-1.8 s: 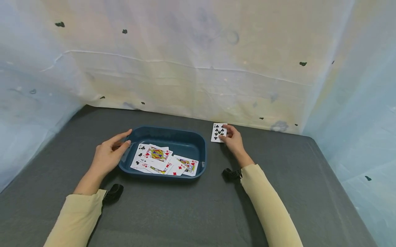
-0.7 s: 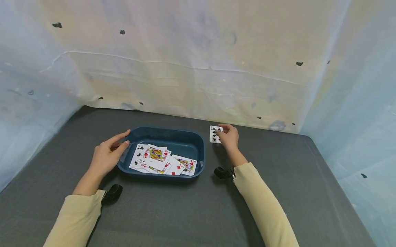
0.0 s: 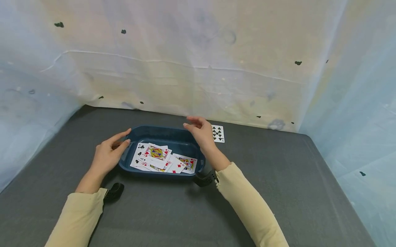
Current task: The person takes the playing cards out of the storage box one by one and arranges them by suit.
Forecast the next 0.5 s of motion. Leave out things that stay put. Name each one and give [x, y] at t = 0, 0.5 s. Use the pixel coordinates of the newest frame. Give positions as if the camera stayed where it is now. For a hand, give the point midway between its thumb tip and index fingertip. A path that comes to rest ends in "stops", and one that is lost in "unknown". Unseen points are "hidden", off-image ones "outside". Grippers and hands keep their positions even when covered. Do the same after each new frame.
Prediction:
right hand: [183, 122] [154, 133]

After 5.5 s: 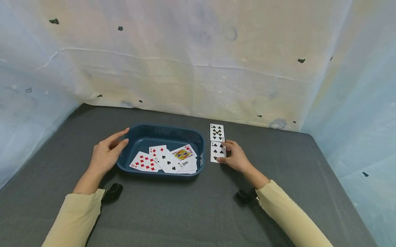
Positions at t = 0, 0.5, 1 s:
right hand: [218, 150] [197, 130] [160, 131]

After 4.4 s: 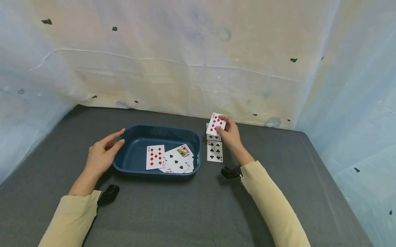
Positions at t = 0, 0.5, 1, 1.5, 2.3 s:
ten of diamonds card: [217, 125] [229, 129] [229, 134] stops
right hand: [215, 122] [229, 127] [230, 132] [227, 131] [191, 120]

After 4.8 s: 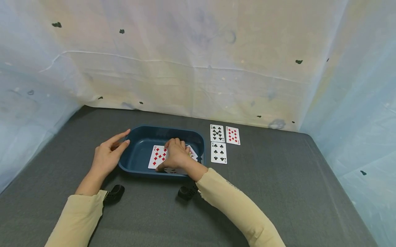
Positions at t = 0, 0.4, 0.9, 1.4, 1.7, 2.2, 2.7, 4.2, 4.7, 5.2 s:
nine of diamonds card: [158, 157] [157, 158] [157, 160] [157, 158] [157, 159] [151, 149] [161, 152] [239, 153] [235, 155] [236, 155]
right hand: [157, 158] [156, 160] [156, 159] [155, 159] [155, 159] [146, 150] [157, 153] [235, 148] [233, 153] [230, 151]

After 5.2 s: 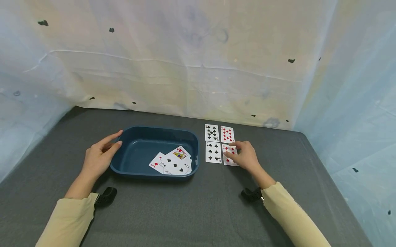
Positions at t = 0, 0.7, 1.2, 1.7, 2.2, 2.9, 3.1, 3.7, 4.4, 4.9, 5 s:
four of diamonds card: [158, 163] [158, 163] [158, 163] [158, 163] [160, 164] [152, 152] [156, 143] [181, 144] [220, 162] [232, 180] [235, 180]
right hand: [225, 150] [183, 138] [155, 149] [153, 159] [156, 163] [151, 147] [157, 137] [185, 139] [223, 157] [233, 173] [234, 173]

